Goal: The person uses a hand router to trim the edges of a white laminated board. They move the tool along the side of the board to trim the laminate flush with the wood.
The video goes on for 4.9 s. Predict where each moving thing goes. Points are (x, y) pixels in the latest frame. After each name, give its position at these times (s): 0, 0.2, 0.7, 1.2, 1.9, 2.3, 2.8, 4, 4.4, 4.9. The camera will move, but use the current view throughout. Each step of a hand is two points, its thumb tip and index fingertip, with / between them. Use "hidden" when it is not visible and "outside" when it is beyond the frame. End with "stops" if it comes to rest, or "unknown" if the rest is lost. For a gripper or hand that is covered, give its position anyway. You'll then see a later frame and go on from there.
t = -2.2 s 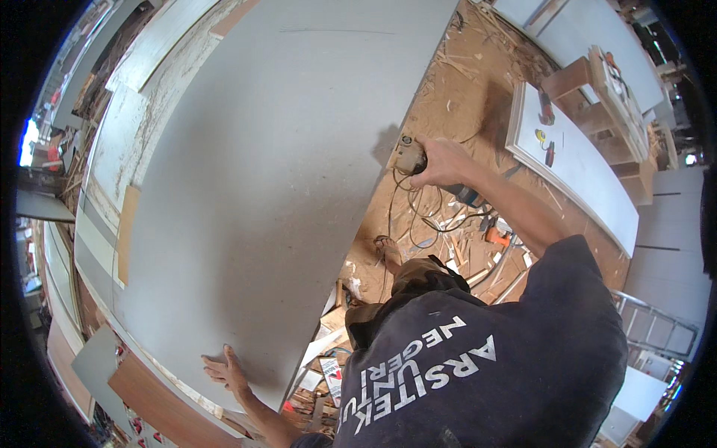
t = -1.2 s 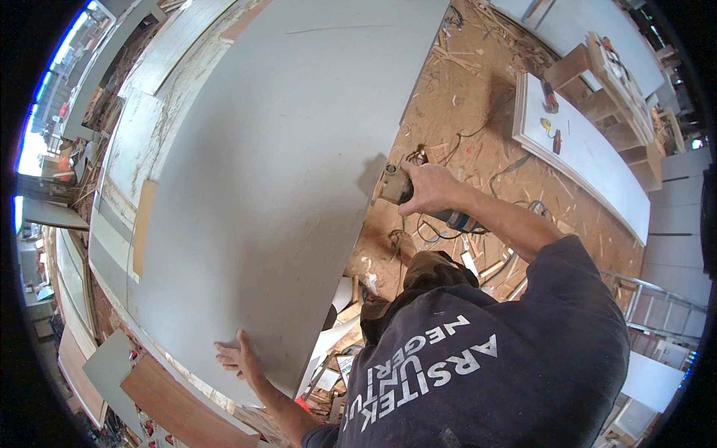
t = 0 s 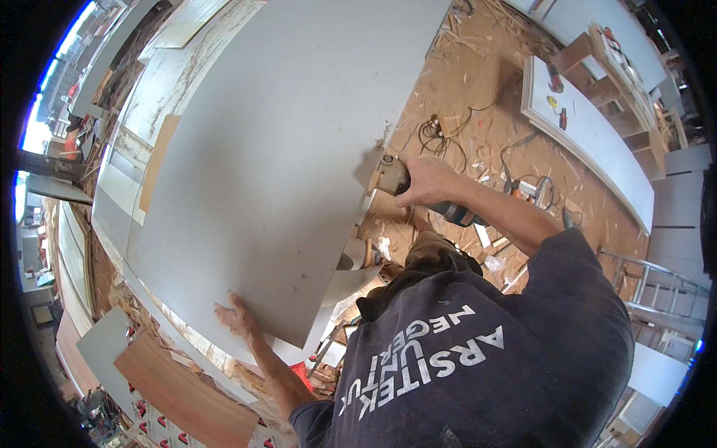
blue and silver corded hand router: (422, 193) (417, 206) (405, 233) (390, 267) (372, 313) (365, 330) (364, 340) (355, 360) (410, 348) (505, 280)
left hand: (232, 293)/(213, 301) (232, 290)/(215, 299) (235, 297)/(232, 293) (236, 288)/(223, 286) (238, 285)/(218, 287) stops
right hand: (402, 201)/(407, 169) (399, 214)/(405, 182) (384, 246)/(391, 207) (369, 277)/(376, 240) (351, 321)/(361, 284) (344, 338)/(356, 303) (339, 345)/(353, 314) (331, 366)/(344, 331) (386, 355)/(404, 317) (492, 271)/(504, 245)

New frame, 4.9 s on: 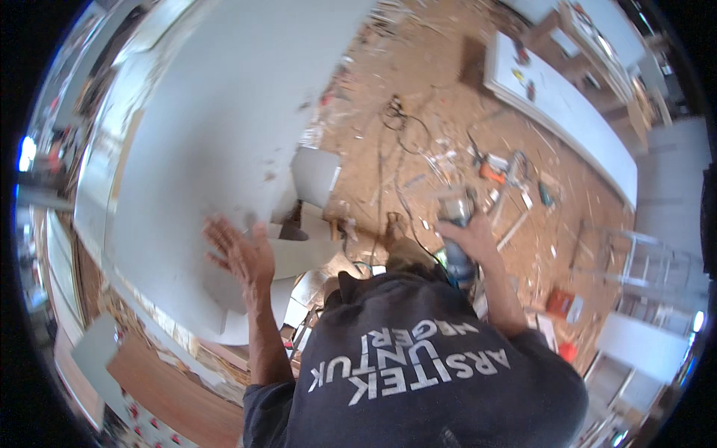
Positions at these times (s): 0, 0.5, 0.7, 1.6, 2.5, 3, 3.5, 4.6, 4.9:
blue and silver corded hand router: (458, 239) (493, 139) (487, 117) (503, 33) outside outside outside outside outside
left hand: (262, 221)/(219, 218) (338, 144)/(297, 122) (333, 115)/(297, 96) outside outside outside outside outside outside
right hand: (440, 227)/(455, 201) (480, 123)/(484, 107) (475, 96)/(478, 87) (501, 19)/(504, 23) outside outside outside outside outside

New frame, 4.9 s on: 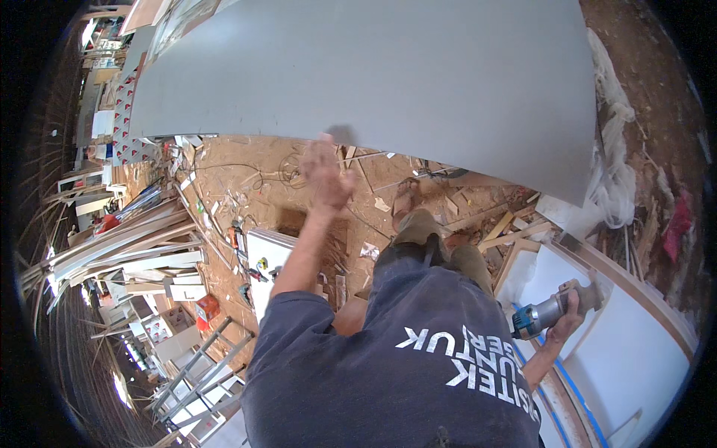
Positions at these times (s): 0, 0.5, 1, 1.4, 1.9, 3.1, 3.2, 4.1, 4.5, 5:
blue and silver corded hand router: (553, 310) (509, 284) (487, 273) (446, 230) (418, 215) (330, 186) (316, 183) (273, 170) (250, 165) (239, 165)
left hand: (354, 167)/(335, 136) (329, 164)/(326, 133) (337, 161)/(354, 137) (361, 174)/(382, 141) (306, 87)/(307, 64) (269, 70)/(261, 52) (270, 69)/(262, 50) unknown
right hand: (573, 287)/(574, 280) (530, 263)/(542, 254) (502, 252)/(522, 240) (428, 206)/(474, 201) (403, 191)/(455, 194) (314, 170)/(361, 171) (301, 166)/(346, 166) (261, 157)/(296, 154) (236, 152)/(269, 148) (226, 152)/(261, 145)

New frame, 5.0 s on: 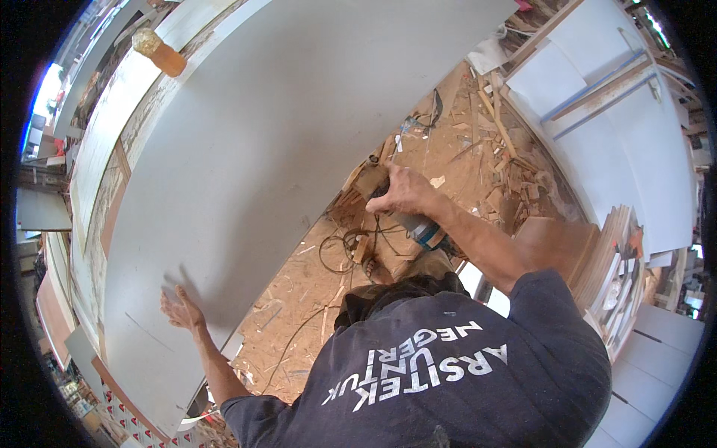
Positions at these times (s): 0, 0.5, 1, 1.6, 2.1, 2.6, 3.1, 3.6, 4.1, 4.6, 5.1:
blue and silver corded hand router: (399, 206) (378, 236) (351, 263) (318, 303) (300, 322) (288, 343) (273, 361) (263, 373) (254, 381) (245, 391) (238, 399)
right hand: (373, 209)/(393, 164) (352, 238)/(368, 191) (328, 270)/(348, 223) (294, 310)/(316, 261) (276, 328)/(297, 282) (263, 347)/(283, 312) (251, 362)/(268, 329) (243, 375)/(261, 344) (236, 384)/(252, 353) (228, 392)/(241, 366) (222, 398)/(233, 375)

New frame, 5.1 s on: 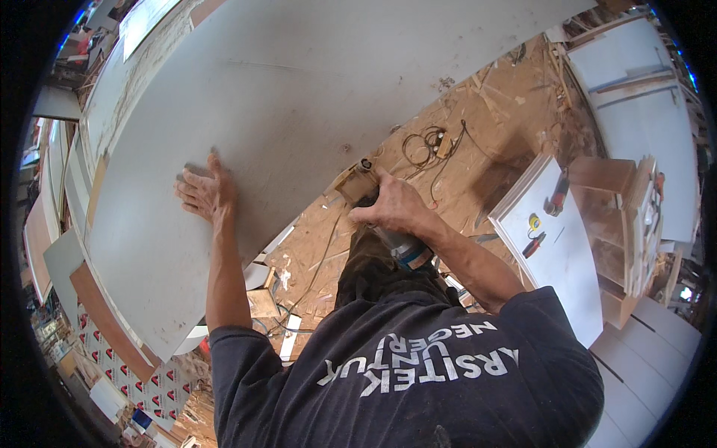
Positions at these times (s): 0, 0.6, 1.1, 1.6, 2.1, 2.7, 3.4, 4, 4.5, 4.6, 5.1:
blue and silver corded hand router: (384, 220) (359, 240) (343, 253) (402, 244) (369, 240) (322, 268) (319, 296) (327, 262) (279, 306) (267, 316) (319, 330)
right hand: (359, 215)/(382, 180) (332, 238)/(356, 197) (315, 254)/(341, 214) (370, 240)/(401, 202) (341, 234)/(370, 198) (298, 269)/(324, 229) (291, 297)/(316, 264) (304, 259)/(329, 225) (256, 304)/(281, 275) (244, 312)/(269, 287) (295, 327)/(329, 301)

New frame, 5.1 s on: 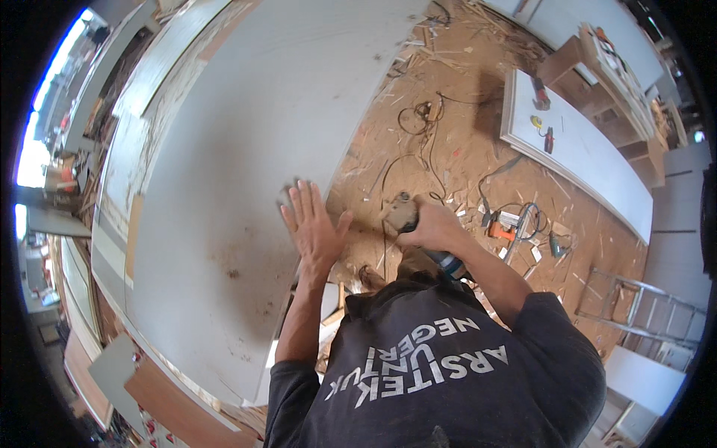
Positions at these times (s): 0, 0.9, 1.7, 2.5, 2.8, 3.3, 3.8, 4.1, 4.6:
blue and silver corded hand router: (423, 237) (507, 165) (513, 54) (525, 10) (512, 8) (493, 52) (492, 167) (478, 256) (467, 284)
left hand: (339, 215)/(309, 187) (440, 66)/(414, 40) (502, 72)/(498, 58) (505, 52)/(509, 26) (513, 51)/(496, 34) (521, 109)/(516, 115) (559, 184)/(560, 183) (481, 268)/(480, 262) (474, 317)/(479, 317)
right hand: (400, 241)/(418, 207) (495, 148)/(508, 143) (511, 37)/(511, 39) (530, 5)/(512, 2) outside (475, 34)/(470, 44) (451, 144)/(452, 157) (476, 117)/(471, 122) (522, 115)/(524, 117)

